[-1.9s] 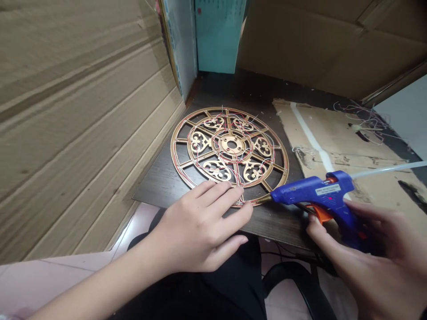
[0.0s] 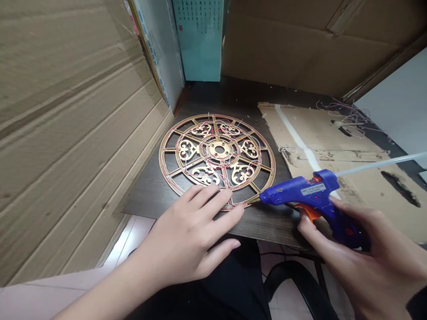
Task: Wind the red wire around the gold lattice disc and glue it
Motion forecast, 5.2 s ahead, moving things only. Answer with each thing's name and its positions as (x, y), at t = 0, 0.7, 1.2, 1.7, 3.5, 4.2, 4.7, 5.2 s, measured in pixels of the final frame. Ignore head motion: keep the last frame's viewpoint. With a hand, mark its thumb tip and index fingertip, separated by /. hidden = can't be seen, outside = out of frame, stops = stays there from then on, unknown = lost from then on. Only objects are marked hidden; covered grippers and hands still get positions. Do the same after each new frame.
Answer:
blue hot glue gun: (317, 194) (318, 196) (322, 196) (319, 196) (367, 178) (351, 185) stops
thin wooden stick: hidden hidden hidden hidden (292, 202) (291, 211) (298, 218) (280, 195)
left hand: (237, 237)/(244, 210) (237, 238)/(242, 210) (235, 238)/(243, 209) (239, 249)/(243, 208) (236, 245)/(243, 208) stops
right hand: (309, 211)/(330, 203) (304, 216)/(330, 203) (304, 218)/(332, 200) (302, 217)/(330, 199) (335, 194)/(367, 184) (303, 217)/(293, 219) (303, 227)/(309, 237) (262, 198)/(265, 196)

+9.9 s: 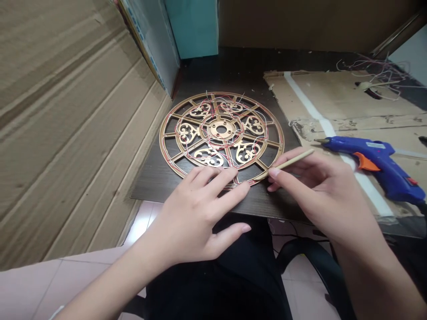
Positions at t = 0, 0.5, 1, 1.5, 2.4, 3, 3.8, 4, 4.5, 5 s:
left hand: (245, 223)/(249, 185) (245, 224)/(248, 187) (245, 224)/(248, 187) (245, 223)/(249, 186) (245, 223)/(249, 185) (244, 224)/(248, 186) (242, 225)/(246, 187) (244, 224)/(242, 184) (243, 221)/(241, 189) (243, 223)/(240, 187)

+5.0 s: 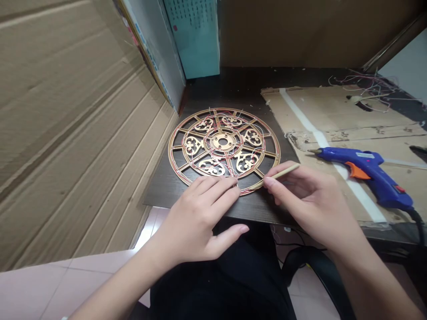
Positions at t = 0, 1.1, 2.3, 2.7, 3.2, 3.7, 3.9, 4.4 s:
left hand: (244, 228)/(241, 195) (244, 190)/(238, 196) (234, 188)/(236, 194) (235, 201)/(239, 198) (234, 205)/(242, 197) (232, 206)/(241, 195) (231, 206)/(240, 194) (234, 210)/(242, 195)

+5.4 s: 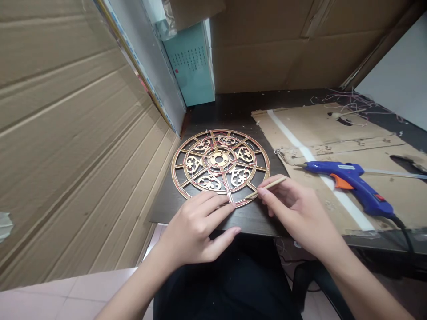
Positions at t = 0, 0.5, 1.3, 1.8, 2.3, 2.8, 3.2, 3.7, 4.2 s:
thin wooden stick: (265, 189) (267, 189) (265, 191) (265, 192) (267, 191) (269, 189) (276, 185) (281, 184) (281, 185)
left hand: (236, 229)/(239, 208) (238, 230)/(240, 206) (243, 235)/(243, 207) (243, 234)/(243, 208) (249, 240)/(246, 206) stops
right hand: (256, 188)/(258, 193) (257, 186)/(259, 195) (256, 192)/(257, 197) (256, 193)/(257, 197) (256, 192)/(257, 196) (260, 190)/(260, 195) (267, 183)/(268, 190) (271, 180)/(275, 191) (269, 181)/(274, 192)

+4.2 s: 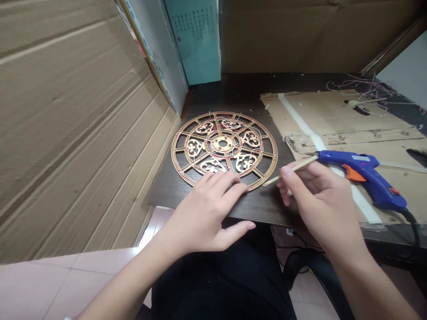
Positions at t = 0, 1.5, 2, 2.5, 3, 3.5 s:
thin wooden stick: (290, 172) (284, 174) (282, 176) (276, 179) stops
left hand: (254, 226)/(248, 193) (251, 222)/(245, 195) (253, 223)/(247, 194) (251, 220)/(246, 195) (246, 216)/(246, 193) (246, 215)/(246, 192)
right hand: (279, 167)/(281, 180) (272, 173)/(274, 182) (271, 174)/(272, 181) (267, 180)/(265, 183) (270, 176)/(267, 185) (268, 176)/(266, 184)

